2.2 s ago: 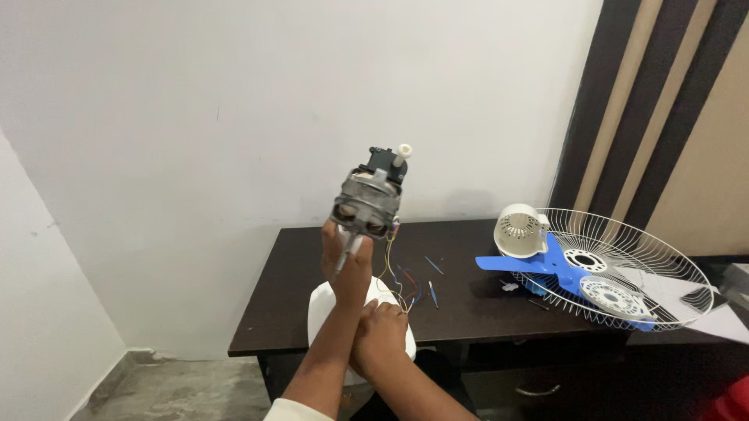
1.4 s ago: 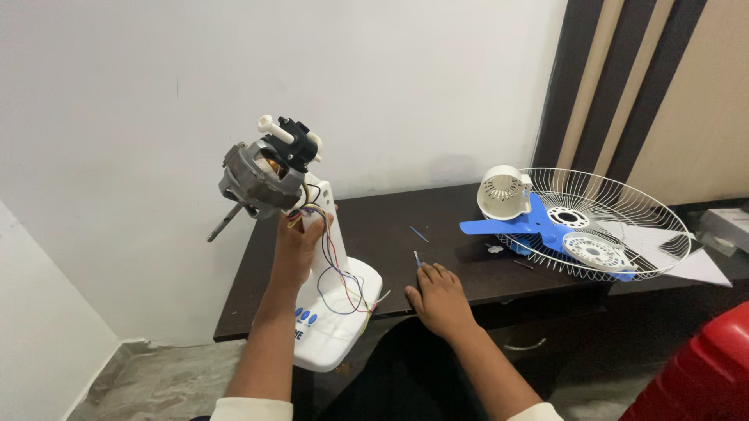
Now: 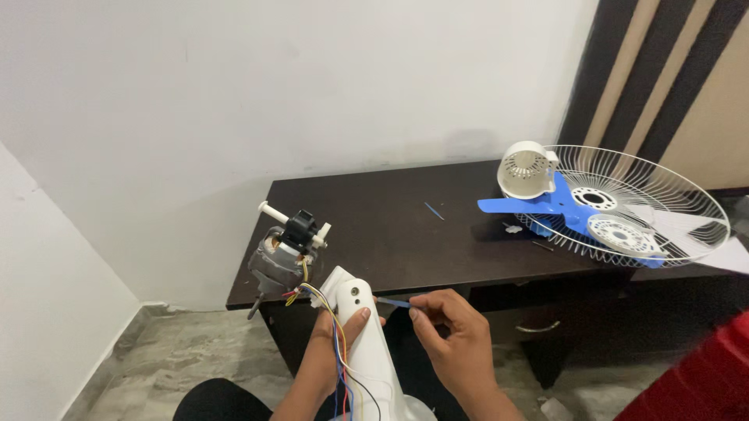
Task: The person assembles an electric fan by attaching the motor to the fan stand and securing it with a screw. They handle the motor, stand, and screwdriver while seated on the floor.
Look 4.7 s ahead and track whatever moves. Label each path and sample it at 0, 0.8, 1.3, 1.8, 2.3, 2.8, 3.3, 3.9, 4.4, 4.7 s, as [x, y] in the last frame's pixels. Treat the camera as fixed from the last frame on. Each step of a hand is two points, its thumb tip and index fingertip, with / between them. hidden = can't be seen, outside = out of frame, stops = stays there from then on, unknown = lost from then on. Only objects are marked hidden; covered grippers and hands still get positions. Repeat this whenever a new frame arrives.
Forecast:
small blue screwdriver: [397, 303] [381, 295] [377, 295] [370, 302] [369, 299] [370, 297] [358, 305] stops
left hand: [365, 310]/[364, 308] [374, 327]/[371, 319] [370, 325]/[365, 319] [369, 327]/[361, 316] [368, 324]/[358, 315] [356, 313]/[352, 306] [353, 314]/[345, 300] stops
right hand: [415, 313]/[414, 307] [386, 298]/[390, 285] [379, 289]/[384, 273] [374, 303]/[377, 278] [375, 298]/[381, 274] [377, 293]/[384, 285] [360, 307]/[360, 296] [358, 298]/[362, 294] [362, 306]/[367, 301] [357, 295]/[364, 296]

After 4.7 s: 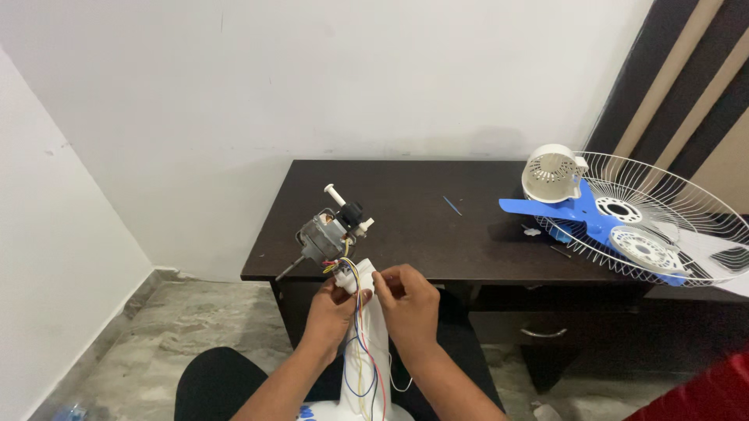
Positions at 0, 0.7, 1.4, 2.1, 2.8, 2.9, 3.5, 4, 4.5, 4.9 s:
right hand: [375, 275]/[382, 276] [382, 281]/[384, 268] [379, 278]/[379, 276] [379, 280]/[383, 274] [389, 280]/[393, 292] [388, 279]/[390, 284] [388, 284]/[387, 280] stops

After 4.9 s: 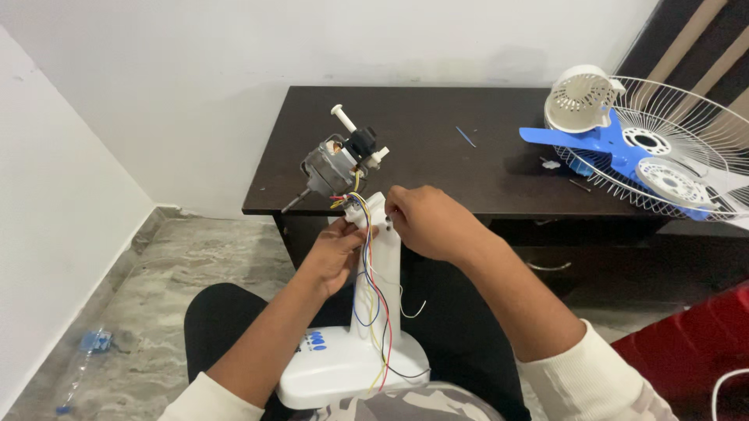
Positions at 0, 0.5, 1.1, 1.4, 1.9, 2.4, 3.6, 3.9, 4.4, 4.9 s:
white fan stand with motor: [377, 242] [377, 237] [372, 238] [371, 238] [375, 236] [375, 225] [377, 231] stops
left hand: [373, 230]/[371, 217] [356, 229]/[352, 222] [376, 188]/[384, 176] [381, 198]/[391, 197] [381, 198]/[388, 203] [382, 193]/[388, 191] [374, 205]/[376, 207] [376, 203]/[377, 205] [378, 199]/[380, 195] [368, 195]/[378, 193]
right hand: [394, 218]/[392, 211] [382, 213]/[378, 206] [383, 211]/[382, 203] [383, 212]/[383, 209] [381, 206]/[375, 206] [382, 204]/[381, 198] [386, 210]/[381, 207] [380, 210]/[380, 209] [380, 209]/[383, 205] [379, 210]/[379, 203]

